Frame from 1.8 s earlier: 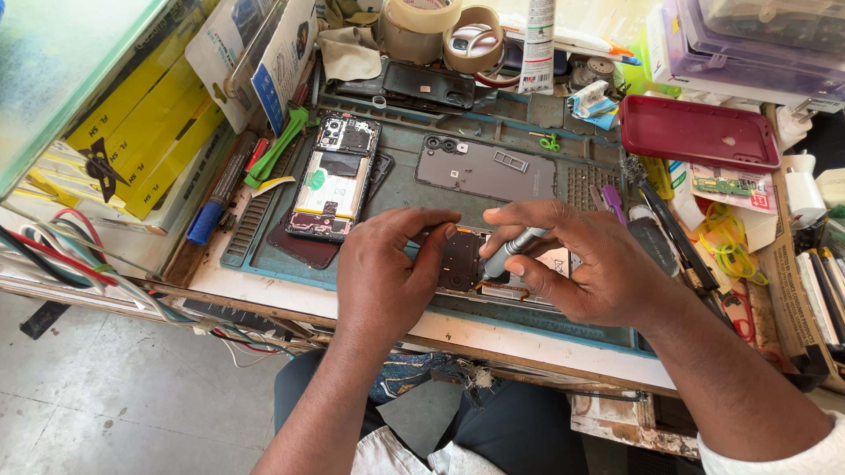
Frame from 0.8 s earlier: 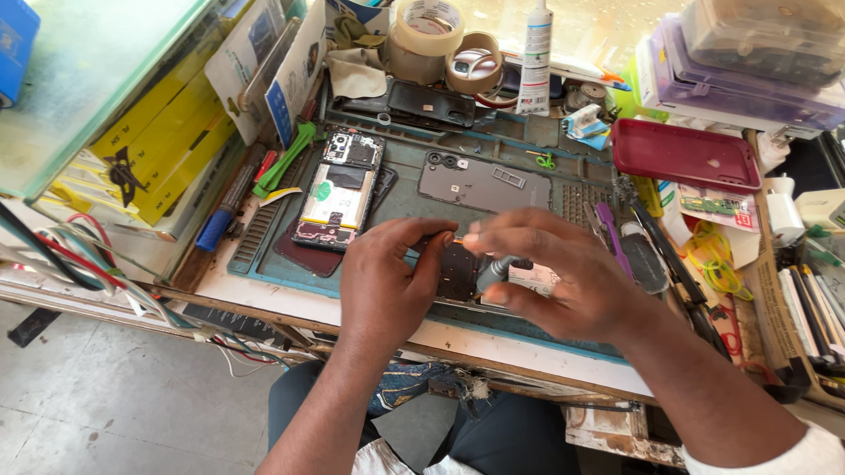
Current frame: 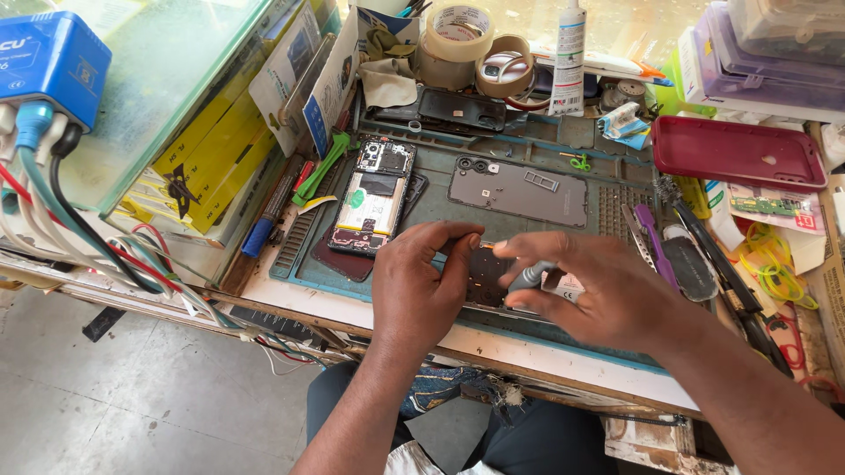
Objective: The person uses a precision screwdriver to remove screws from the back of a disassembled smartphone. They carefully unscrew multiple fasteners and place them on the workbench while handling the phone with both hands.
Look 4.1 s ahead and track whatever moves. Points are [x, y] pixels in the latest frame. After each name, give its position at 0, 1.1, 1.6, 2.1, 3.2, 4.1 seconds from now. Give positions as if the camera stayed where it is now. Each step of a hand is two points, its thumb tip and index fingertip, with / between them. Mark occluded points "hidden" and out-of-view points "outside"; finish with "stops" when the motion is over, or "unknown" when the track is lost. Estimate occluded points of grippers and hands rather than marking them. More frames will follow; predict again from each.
grey precision screwdriver: [528, 278] [527, 277] [528, 280] [558, 256] [582, 237] hidden
left hand: [469, 235]/[477, 228] [469, 246]/[468, 242] [472, 243]/[473, 234] [477, 243]/[474, 240] [502, 273]/[502, 263] [510, 269]/[511, 257]
right hand: [513, 306]/[503, 246] [525, 302]/[509, 246] [515, 309]/[510, 249] [521, 283]/[516, 227] [564, 259]/[586, 192] unknown

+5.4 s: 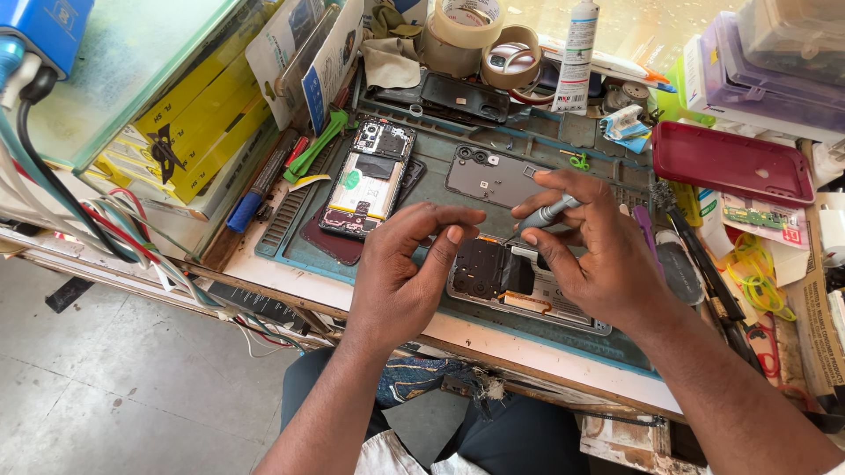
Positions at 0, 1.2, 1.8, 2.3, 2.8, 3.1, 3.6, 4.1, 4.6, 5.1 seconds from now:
grey precision screwdriver: [544, 215] [539, 208] [538, 211] [544, 212] [580, 179] [558, 187] [556, 197] [550, 222] [552, 225] [562, 216]
left hand: [459, 226]/[478, 218] [472, 236]/[481, 209] [480, 249]/[492, 216] [483, 249]/[496, 222] [473, 237]/[482, 222] [473, 239]/[483, 223] [474, 232]/[471, 201] [472, 230]/[472, 222] [471, 237]/[469, 235] [474, 229]/[471, 232]
right hand: [533, 236]/[544, 173] [524, 232]/[530, 151] [524, 236]/[527, 161] [525, 237]/[531, 169] [566, 192]/[582, 159] [559, 196]/[548, 185] [562, 206]/[557, 188] [559, 235]/[555, 212] [561, 239]/[557, 213] [577, 226]/[575, 194]

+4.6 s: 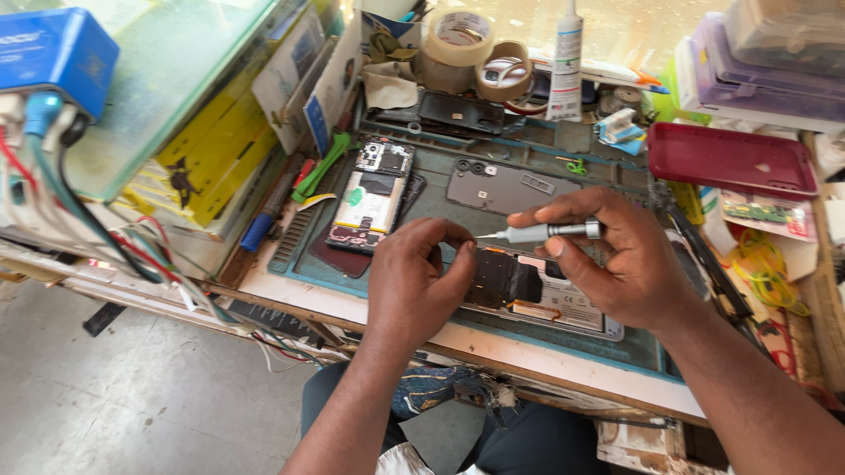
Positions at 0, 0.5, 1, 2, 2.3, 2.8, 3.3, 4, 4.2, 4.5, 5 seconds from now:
grey precision screwdriver: [544, 232] [553, 223] [553, 227] [553, 234] [558, 228] [555, 232] [555, 236] [555, 234] [555, 233] [564, 225] [560, 228]
left hand: [468, 247]/[466, 245] [470, 239]/[468, 242] [477, 247]/[475, 241] [475, 254]/[476, 248] [476, 253]/[475, 249] [474, 255]/[475, 249] [473, 261]/[476, 253] [478, 270]/[482, 258] [480, 269]/[484, 258] [482, 264]/[486, 254] [487, 269]/[486, 259]
right hand: [554, 245]/[548, 220] [568, 232]/[564, 201] [567, 238]/[561, 206] [564, 240]/[559, 204] [571, 235]/[567, 201] [569, 238]/[563, 203] [569, 244]/[561, 204] [549, 252]/[553, 192] [544, 254]/[555, 184] [555, 245]/[570, 174] [552, 249]/[565, 180]

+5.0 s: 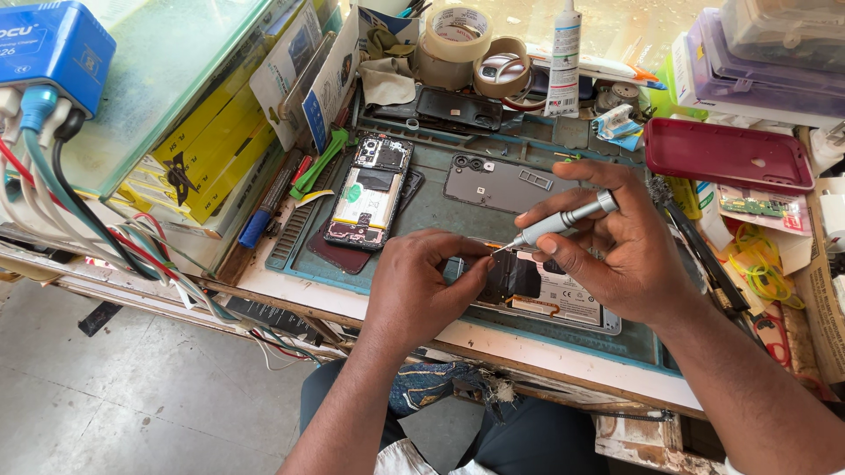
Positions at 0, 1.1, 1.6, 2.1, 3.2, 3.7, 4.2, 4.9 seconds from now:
grey precision screwdriver: [557, 222] [542, 241] [497, 249] [495, 247] [494, 268] stops
left hand: [485, 264]/[484, 253] [462, 232]/[462, 232] [453, 221]/[455, 222] [453, 224]/[452, 226] [447, 220]/[449, 228] [421, 217]/[428, 229] [439, 222]/[439, 222] [450, 228]/[452, 221]
right hand: [549, 242]/[562, 173] [532, 267]/[542, 189] [485, 278]/[482, 199] [482, 277]/[482, 201] [483, 296]/[477, 240] [492, 291]/[483, 238] [486, 296]/[473, 238] [480, 295]/[473, 239]

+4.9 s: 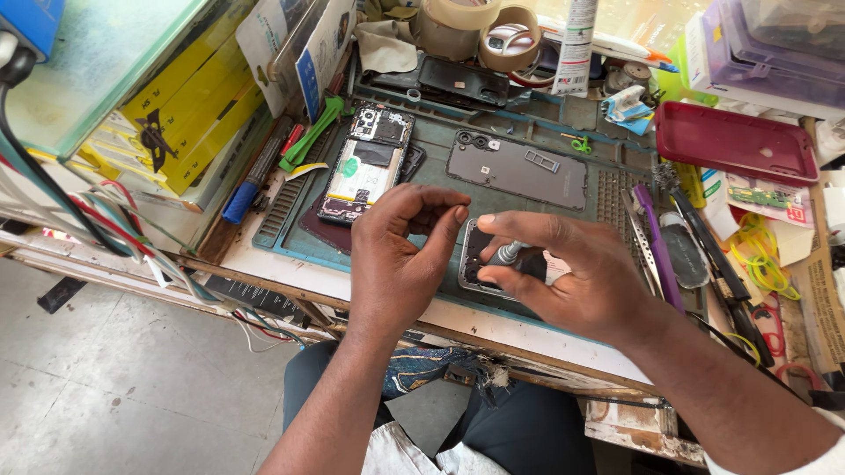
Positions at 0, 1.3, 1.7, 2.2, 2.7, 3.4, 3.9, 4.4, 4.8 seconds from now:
grey precision screwdriver: [504, 256] [554, 206] [545, 205] [531, 192] [509, 197] [517, 194] [521, 191] [521, 193] [517, 198]
left hand: [460, 210]/[462, 202] [476, 233]/[483, 230] [468, 221]/[485, 213] [447, 208]/[464, 205] [445, 209]/[464, 204] [450, 210]/[465, 204] [442, 216]/[465, 191] [435, 226]/[467, 192] [438, 231]/[471, 193]
right hand: [490, 282]/[490, 222] [532, 228]/[567, 165] [527, 224]/[564, 160] [513, 213]/[530, 146] [501, 218]/[501, 147] [503, 222]/[501, 154] [509, 213]/[510, 141] [512, 218]/[517, 138] [512, 217]/[513, 150]

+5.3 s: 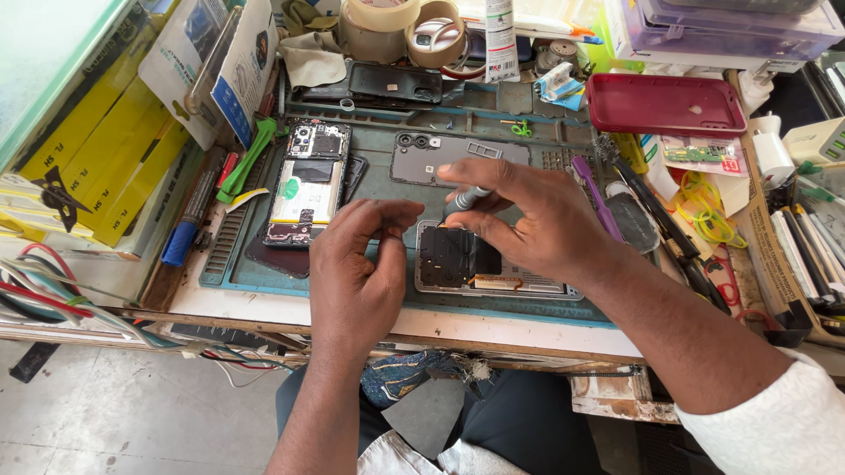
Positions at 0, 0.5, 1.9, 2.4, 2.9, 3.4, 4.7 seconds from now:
grey precision screwdriver: [467, 199] [486, 153] [481, 183] [481, 183] [476, 186] [456, 187] [443, 182]
left hand: [388, 234]/[414, 207] [386, 235]/[408, 200] [414, 225]/[414, 215] [419, 236]/[422, 225] [424, 237]/[420, 212] [371, 217]/[338, 159] [368, 219]/[352, 174]
right hand: [460, 221]/[448, 170] [486, 162]/[497, 136] [483, 199]/[491, 157] [482, 197]/[483, 133] [479, 202]/[482, 130] [448, 211]/[444, 135] [431, 207]/[402, 144]

